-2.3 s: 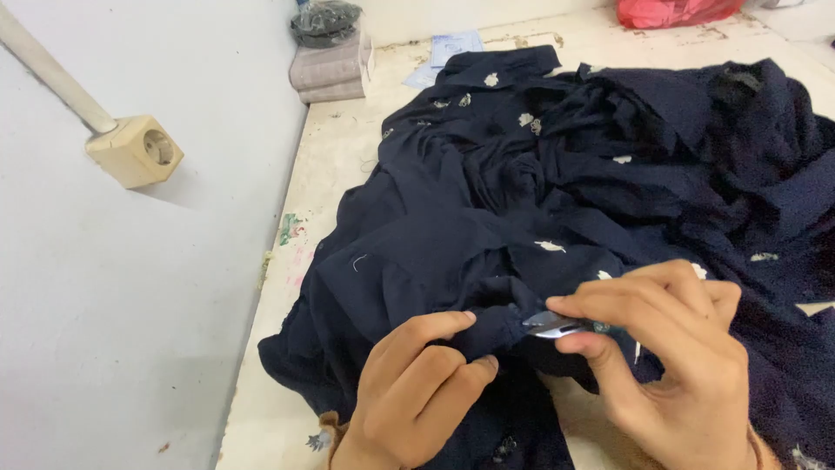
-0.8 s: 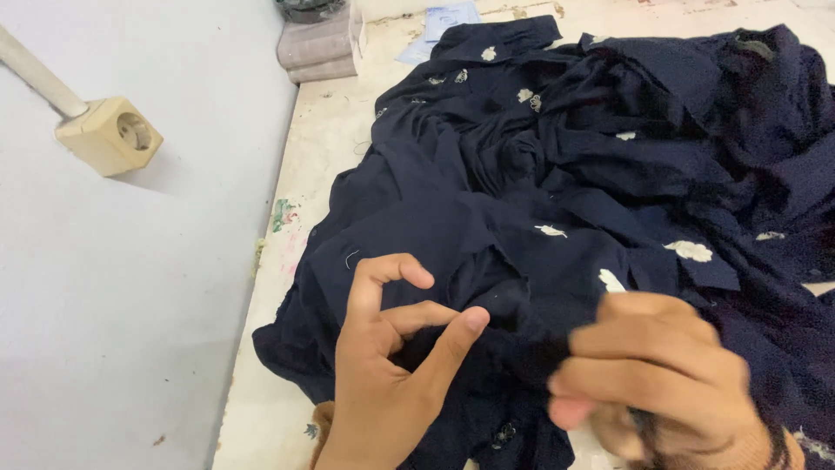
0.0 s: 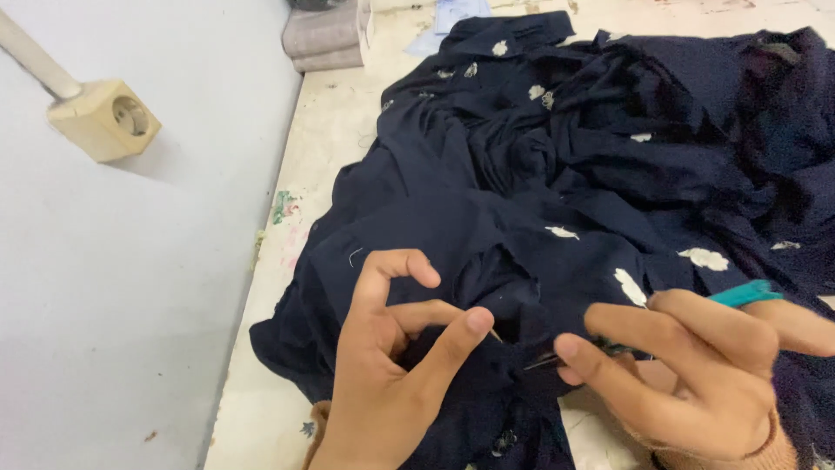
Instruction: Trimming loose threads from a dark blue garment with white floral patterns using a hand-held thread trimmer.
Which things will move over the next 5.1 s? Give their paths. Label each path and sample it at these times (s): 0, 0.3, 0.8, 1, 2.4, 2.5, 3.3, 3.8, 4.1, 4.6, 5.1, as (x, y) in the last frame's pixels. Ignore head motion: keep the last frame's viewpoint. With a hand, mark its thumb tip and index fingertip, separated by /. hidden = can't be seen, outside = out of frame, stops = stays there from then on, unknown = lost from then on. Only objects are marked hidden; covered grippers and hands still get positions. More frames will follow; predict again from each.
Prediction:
dark blue floral garment: (558, 215) (547, 223) (538, 269) (535, 284) (581, 247) (586, 243) (597, 243) (601, 248) (595, 245) (600, 245) (586, 245)
teal-handled thread trimmer: (620, 345) (650, 348) outside (705, 467) (687, 352) (663, 348) (667, 405) (676, 373) (648, 436) (687, 404) (613, 418)
left hand: (484, 307)/(436, 291) (482, 312)/(433, 294) outside/(432, 466) (433, 463)/(441, 433) (480, 345)/(477, 330) (480, 340)/(492, 326) (504, 352)/(512, 364) (536, 370)/(534, 384) (506, 384)/(482, 423) (524, 438)/outside (524, 414)/(533, 451)
right hand: (605, 315)/(567, 344) (606, 425)/(605, 306) outside/(564, 464) outside/(582, 422) (590, 331)/(601, 267) (557, 334)/(568, 252) (710, 419)/(634, 336) (645, 373)/(594, 372) (588, 395)/(572, 361) (755, 469)/(625, 364) (592, 413)/(601, 411)

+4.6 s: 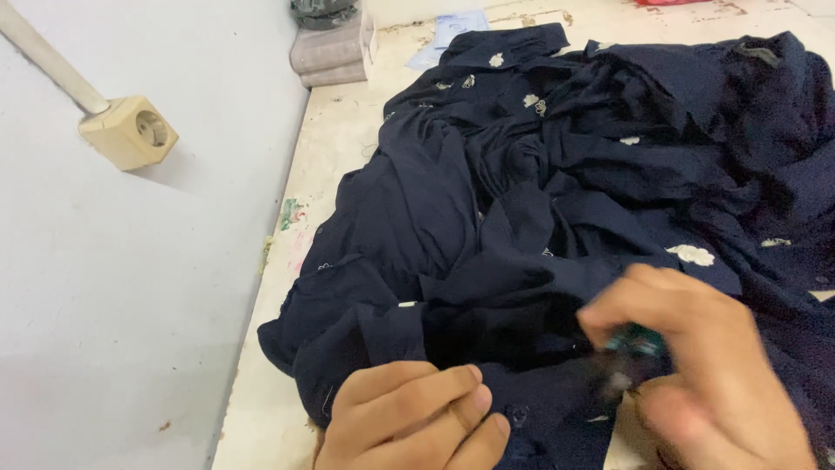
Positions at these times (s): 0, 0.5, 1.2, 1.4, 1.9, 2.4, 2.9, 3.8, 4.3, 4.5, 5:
dark blue floral garment: (557, 226) (548, 227) (538, 235) (552, 231) (549, 231) (543, 233) (542, 230) (529, 234) (533, 231) (530, 229) (543, 227)
teal-handled thread trimmer: (629, 355) (576, 378) (585, 387) (656, 207) (693, 248) (554, 394) (575, 397) (643, 367) (584, 361) (602, 361) (613, 372)
left hand: (493, 389)/(506, 421) (497, 373)/(503, 403) (467, 350)/(491, 341) (321, 351)/(297, 361) (471, 387)/(440, 436) (464, 389)/(434, 434) (480, 390)/(478, 411) (475, 349)/(458, 387) (484, 397)/(475, 274) (517, 375)/(511, 345) (525, 380)/(514, 353)
right hand: (668, 393)/(586, 332) (557, 372)/(568, 374) (531, 372)/(535, 327) (610, 196)/(603, 179) (734, 273)/(686, 196) (579, 399)/(545, 368) (573, 414)/(523, 353) (608, 312)/(579, 335) (503, 357)/(512, 341) (521, 345)/(524, 349) (541, 333)/(526, 333)

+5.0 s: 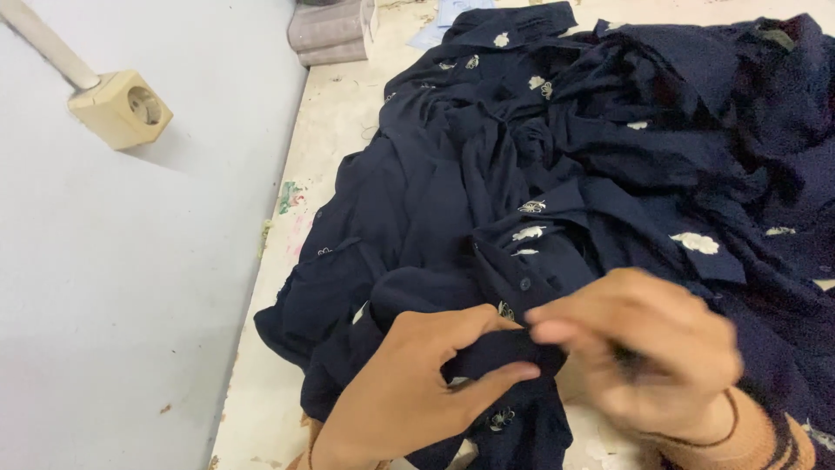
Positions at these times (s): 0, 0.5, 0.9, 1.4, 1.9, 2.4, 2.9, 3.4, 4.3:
teal-handled thread trimmer: (629, 363) (667, 342) (629, 401) (583, 392) (546, 317) (655, 362) (682, 391) (565, 383) (638, 338)
left hand: (536, 370)/(524, 342) (495, 333)/(480, 343) (455, 359)/(481, 396) (438, 358)/(452, 412) (424, 456)/(418, 445) (480, 370)/(533, 360) (482, 390)/(429, 426) (504, 402)/(458, 435) (477, 373)/(482, 263)
right hand: (555, 322)/(538, 322) (587, 323)/(557, 301) (537, 365)/(546, 341) (593, 387)/(558, 367) (548, 331)/(493, 314) (583, 391)/(562, 383) (738, 443)/(641, 352) (565, 379)/(554, 361) (550, 328)/(601, 358)

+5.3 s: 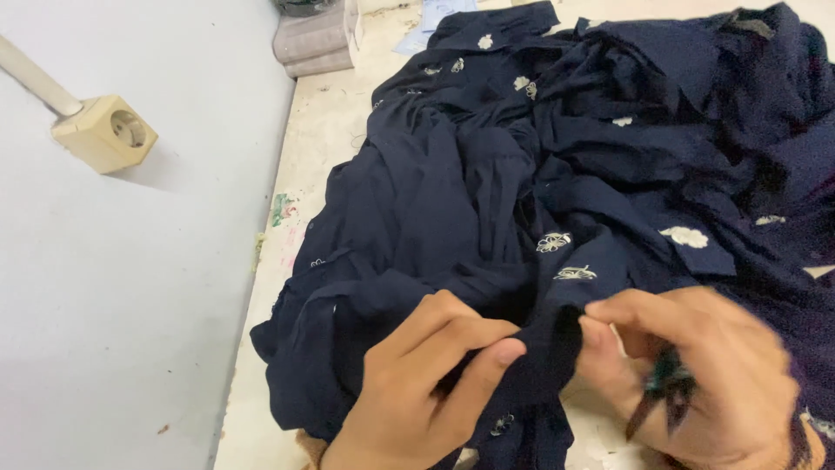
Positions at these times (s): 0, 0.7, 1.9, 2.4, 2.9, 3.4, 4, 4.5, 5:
teal-handled thread trimmer: (665, 383) (627, 330) (602, 393) (790, 322) (659, 307) (669, 437) (569, 367) (595, 366) (625, 409)
left hand: (512, 344)/(518, 343) (491, 347)/(502, 351) (473, 377)/(491, 380) (455, 312)/(455, 313) (388, 279)/(402, 273) (470, 359)/(467, 373) (491, 368)/(495, 394) (492, 383)/(479, 391) (448, 377)/(471, 390)
right hand: (583, 318)/(603, 300) (619, 351)/(602, 291) (581, 451)/(589, 350) (720, 214)/(698, 237) (571, 317)/(558, 320) (589, 380)/(555, 376) (566, 370)/(553, 334) (563, 369)/(566, 305) (644, 449)/(572, 340)

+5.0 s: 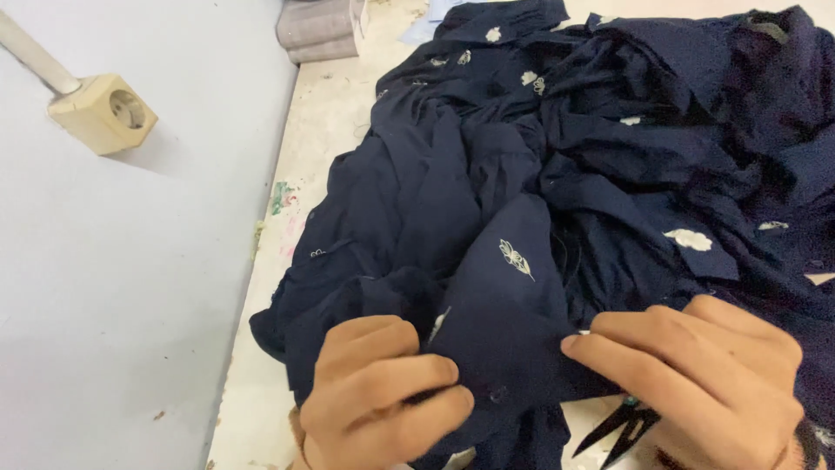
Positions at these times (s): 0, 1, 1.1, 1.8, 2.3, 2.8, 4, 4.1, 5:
teal-handled thread trimmer: (626, 418) (580, 425) (644, 336) (650, 362) (655, 400) (650, 300) (604, 336) (611, 349) (759, 266)
left hand: (449, 382)/(471, 395) outside/(508, 377) (413, 338)/(456, 327) (549, 415)/(519, 288) (557, 386)/(572, 388) (538, 370)/(552, 326) (522, 340)/(516, 303) (514, 337)/(490, 249) (343, 287)/(364, 337)
right hand: (646, 460)/(573, 346) (563, 373)/(527, 352) (563, 341)/(561, 314) (571, 343)/(567, 348) (587, 334)/(577, 328) (539, 334)/(592, 316) (550, 401)/(542, 327) (556, 359)/(569, 301) (815, 184)/(764, 194)

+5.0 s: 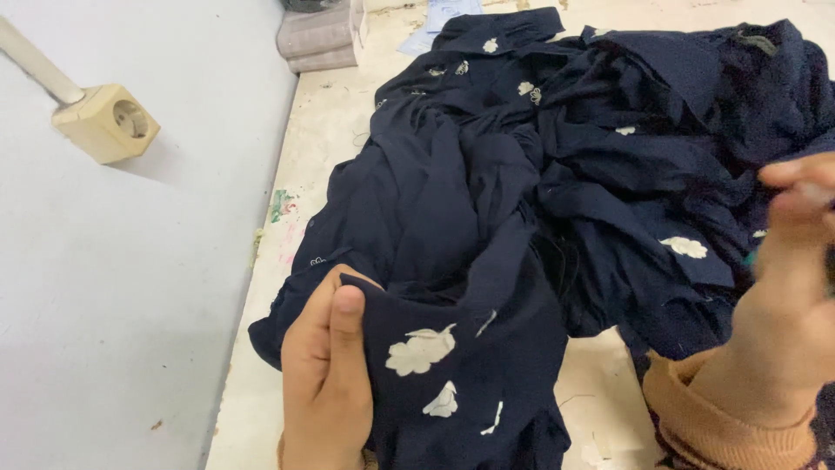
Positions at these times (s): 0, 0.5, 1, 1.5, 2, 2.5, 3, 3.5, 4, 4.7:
dark blue floral garment: (551, 218) (558, 219) (548, 216) (549, 226) (560, 229) (559, 226) (554, 223) (550, 229) (532, 237) (550, 225)
teal-handled thread trimmer: (757, 261) (659, 357) (697, 327) (666, 367) (632, 411) (649, 370) (665, 332) (556, 342) (625, 335) (650, 344)
left hand: (344, 288)/(366, 338) (391, 303)/(406, 342) (444, 309)/(442, 338) (366, 362)/(363, 391) (547, 390)/(517, 377) (486, 375)/(474, 416) (365, 321)/(327, 329) (262, 348)/(214, 330) (56, 293)/(9, 317) (366, 319)/(388, 324)
right hand: (810, 179)/(759, 190) (580, 347)/(569, 351) (636, 324)/(625, 334) (700, 230)/(682, 254) (529, 390)/(536, 358) (747, 230)/(716, 304) (563, 335)/(555, 326) (475, 367)/(479, 341) (534, 342)/(556, 347) (559, 351)/(555, 352)

